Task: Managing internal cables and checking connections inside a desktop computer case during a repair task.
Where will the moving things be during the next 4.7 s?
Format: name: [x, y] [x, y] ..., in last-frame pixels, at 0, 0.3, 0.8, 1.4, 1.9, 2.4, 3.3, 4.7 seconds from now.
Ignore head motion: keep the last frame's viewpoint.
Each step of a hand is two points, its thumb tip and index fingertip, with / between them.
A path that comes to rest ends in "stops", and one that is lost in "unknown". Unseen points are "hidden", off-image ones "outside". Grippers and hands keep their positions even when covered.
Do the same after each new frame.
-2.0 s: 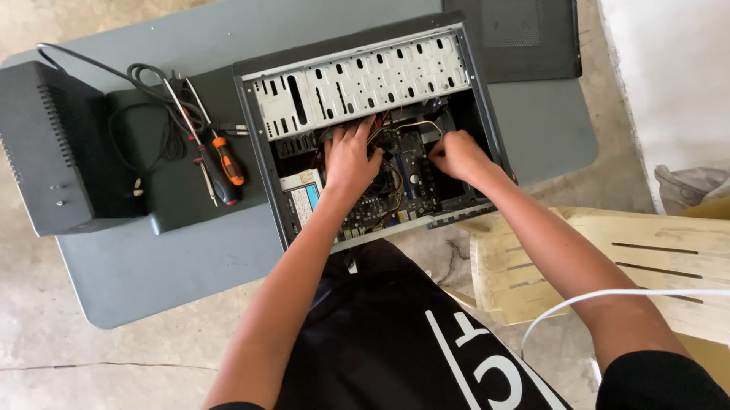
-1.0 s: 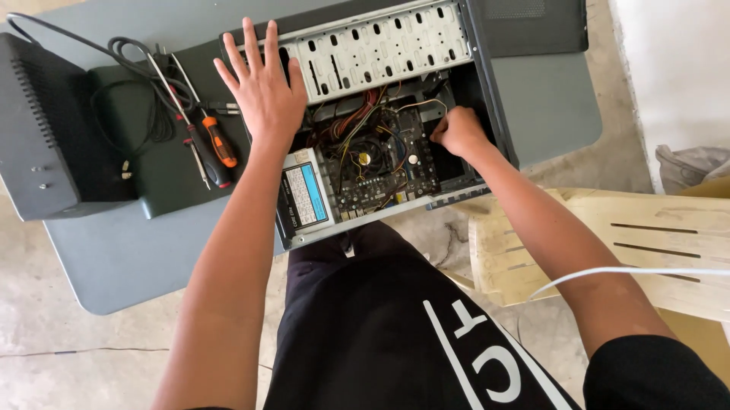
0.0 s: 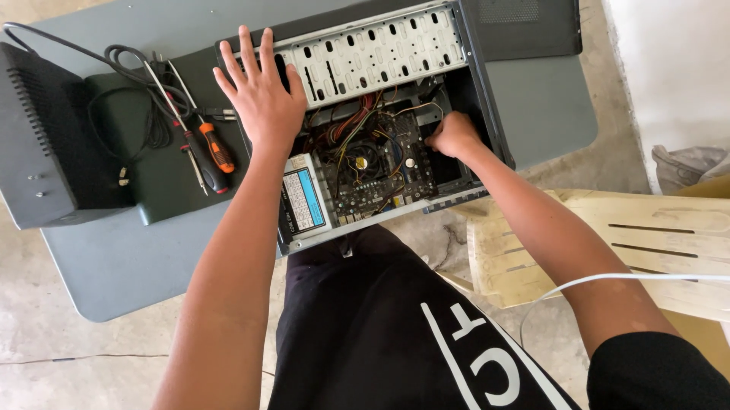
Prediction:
bundle of red, yellow and black power wires: [362, 120] [362, 120] [362, 120] [362, 120] [362, 120] [369, 120] [386, 119] [389, 125]
left hand: [288, 66]/[266, 31] [288, 66]/[266, 31] [288, 66]/[266, 30] [289, 66]/[266, 30] [289, 66]/[265, 31] [288, 66]/[265, 31] [289, 67]/[266, 32] [376, 147]/[366, 143]
right hand: [426, 143]/[430, 147] [424, 144]/[429, 145] [423, 146]/[427, 148] [428, 147]/[428, 146] [423, 154]/[438, 146] [374, 141]/[377, 126] [410, 149]/[408, 145] [392, 174]/[394, 164]

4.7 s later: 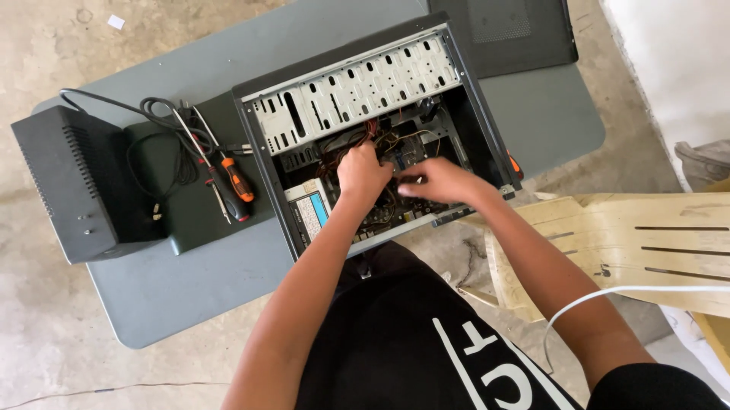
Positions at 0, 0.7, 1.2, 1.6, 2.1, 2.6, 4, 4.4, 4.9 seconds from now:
left hand: [383, 165]/[373, 162] [394, 163]/[393, 153] [396, 191]/[404, 160] [368, 174]/[354, 136] [348, 158]/[351, 146] [350, 151]/[346, 147] stops
right hand: [399, 190]/[401, 180] [406, 136]/[404, 146] [385, 150]/[394, 140] [399, 138]/[401, 127] [403, 181]/[405, 185] [407, 194]/[411, 191] [443, 118]/[444, 120] [436, 121]/[435, 129] [434, 120]/[434, 128]

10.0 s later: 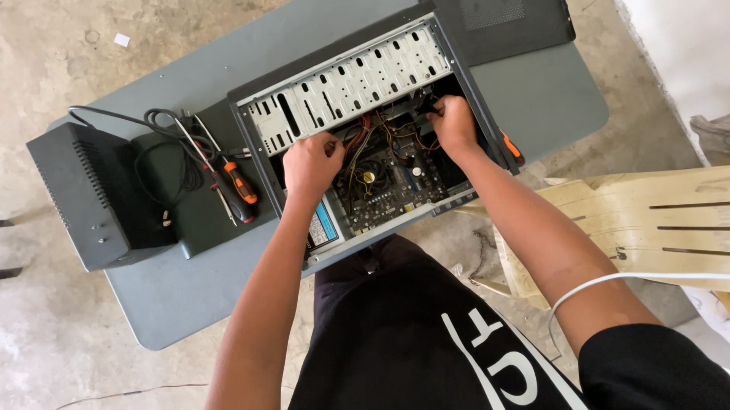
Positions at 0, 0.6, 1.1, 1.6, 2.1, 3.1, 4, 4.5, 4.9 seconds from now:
right hand: [426, 115]/[434, 106] [425, 115]/[432, 107] [425, 114]/[431, 107] [426, 114]/[431, 109] [428, 116]/[435, 109] [425, 115]/[432, 110] [434, 121]/[438, 118] [432, 114]/[427, 124] [434, 124]/[437, 116]

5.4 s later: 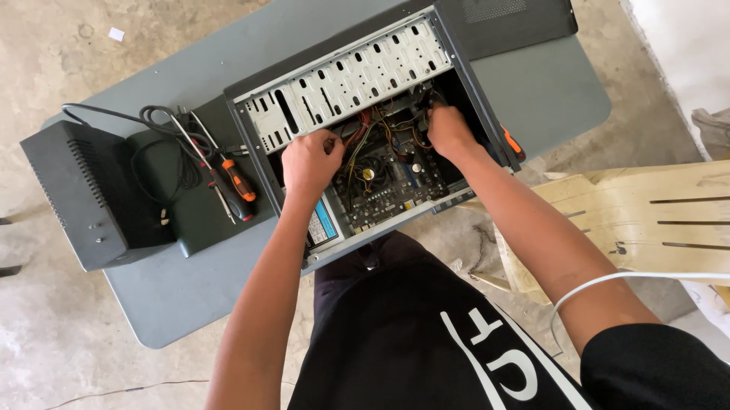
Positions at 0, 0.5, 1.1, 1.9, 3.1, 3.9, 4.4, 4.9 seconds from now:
black flat SATA data cable: [148, 170] [148, 170] [148, 170] [148, 170] [148, 170] [148, 170] [168, 179] [124, 100]
bundle of red, yellow and black power wires: [388, 124] [389, 123] [388, 125] [388, 125] [385, 125] [385, 126] [384, 127] [359, 134]
left hand: [337, 144]/[335, 142] [338, 144]/[335, 141] [338, 145]/[334, 142] [345, 145]/[340, 143] [342, 145]/[340, 141] [209, 226]/[201, 222] [199, 204]/[195, 204] [130, 196]/[143, 196]
right hand: [433, 120]/[435, 115] [431, 125]/[437, 118] [434, 126]/[436, 131] [430, 113]/[434, 124] [426, 113]/[433, 122] [425, 113]/[433, 108] [424, 114]/[435, 106] [382, 125]/[387, 115]

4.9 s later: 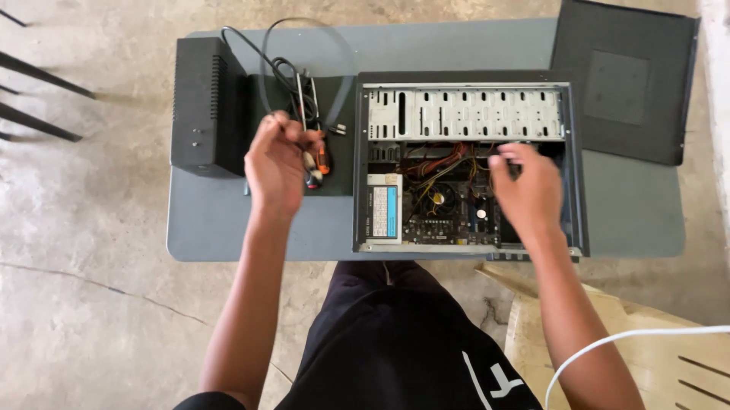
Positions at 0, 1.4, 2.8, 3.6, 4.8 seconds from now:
black flat SATA data cable: [306, 46] [490, 96] [468, 145] [467, 144] [480, 136]
left hand: [274, 121]/[282, 125] [398, 137]/[413, 162] [453, 91]/[457, 99] [455, 90]/[452, 100] [451, 93]/[450, 103]
right hand: [495, 162]/[502, 155] [526, 189]/[511, 184] [487, 155]/[489, 174] [486, 172]/[484, 180] [498, 174]/[497, 179]

